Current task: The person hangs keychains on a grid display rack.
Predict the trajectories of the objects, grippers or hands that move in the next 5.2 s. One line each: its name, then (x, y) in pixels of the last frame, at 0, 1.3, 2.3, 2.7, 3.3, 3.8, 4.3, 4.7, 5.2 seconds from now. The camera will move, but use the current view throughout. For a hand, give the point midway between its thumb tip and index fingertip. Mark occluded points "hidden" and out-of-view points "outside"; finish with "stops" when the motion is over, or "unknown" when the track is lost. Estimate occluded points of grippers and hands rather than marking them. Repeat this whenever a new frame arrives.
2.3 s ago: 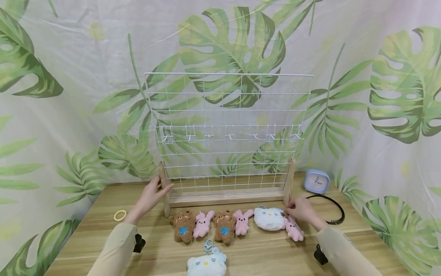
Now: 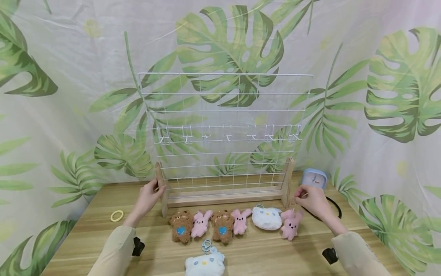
pink plush bunny keychain: (291, 225) (295, 174) (292, 162) (288, 161) stops
right hand: (287, 197) (296, 145) (291, 137) (290, 137) (292, 160) (265, 195) (258, 202) (257, 206) (256, 206)

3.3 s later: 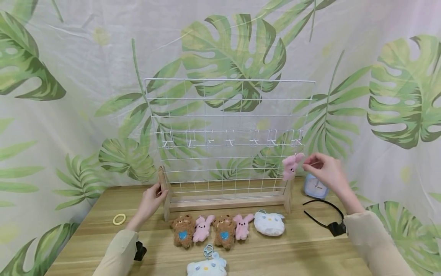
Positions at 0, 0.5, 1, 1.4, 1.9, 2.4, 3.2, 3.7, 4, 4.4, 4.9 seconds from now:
right hand: (294, 165) (268, 199) (260, 206) (259, 211) (258, 211) (256, 211) (255, 211) (256, 211) (258, 211) stops

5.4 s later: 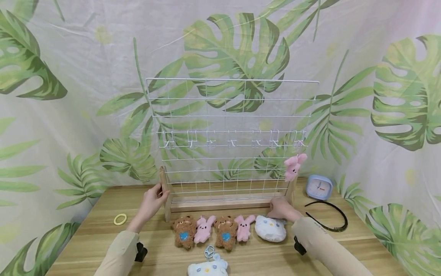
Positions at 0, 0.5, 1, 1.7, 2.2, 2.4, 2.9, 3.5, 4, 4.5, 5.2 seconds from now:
white plush cat keychain: (271, 228) (270, 229) (275, 225) (277, 195) (280, 178) (281, 172) (277, 172) (273, 170) stops
right hand: (264, 213) (263, 209) (264, 203) (269, 172) (274, 150) (275, 145) (273, 146) (270, 146) (270, 160) (242, 207) (236, 216)

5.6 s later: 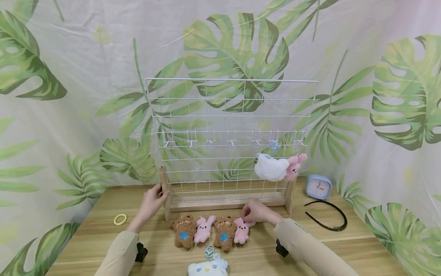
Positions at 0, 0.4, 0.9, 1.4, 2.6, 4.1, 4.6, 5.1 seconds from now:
pink plush bunny keychain: (242, 231) (242, 230) (246, 223) (253, 197) (253, 170) stops
right hand: (236, 217) (238, 209) (245, 196) (252, 166) (254, 141) (219, 215) (218, 214) (219, 209)

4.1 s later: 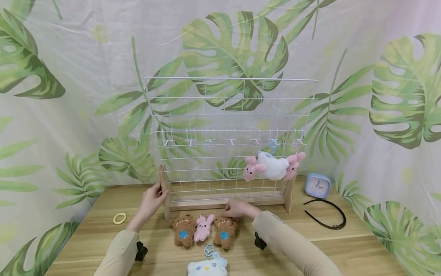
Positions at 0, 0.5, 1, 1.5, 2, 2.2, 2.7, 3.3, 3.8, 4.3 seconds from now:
brown plush bear keychain: (225, 231) (225, 231) (224, 229) (229, 214) (232, 184) (232, 174) (234, 169) (229, 170) stops
right hand: (219, 214) (217, 212) (219, 207) (225, 191) (228, 156) (226, 147) (227, 143) (218, 173) (202, 207) (200, 214)

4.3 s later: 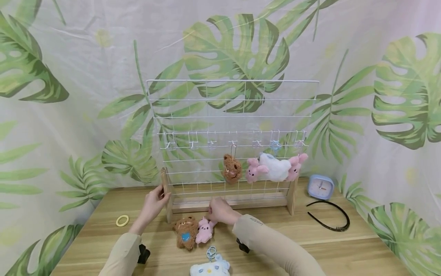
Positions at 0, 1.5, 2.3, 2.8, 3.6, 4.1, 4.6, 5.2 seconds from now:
pink plush bunny keychain: (205, 231) (207, 233) (211, 188) (209, 168) stops
right hand: (202, 215) (205, 201) (207, 158) (204, 138) (207, 159) (189, 206) (186, 210) (185, 216)

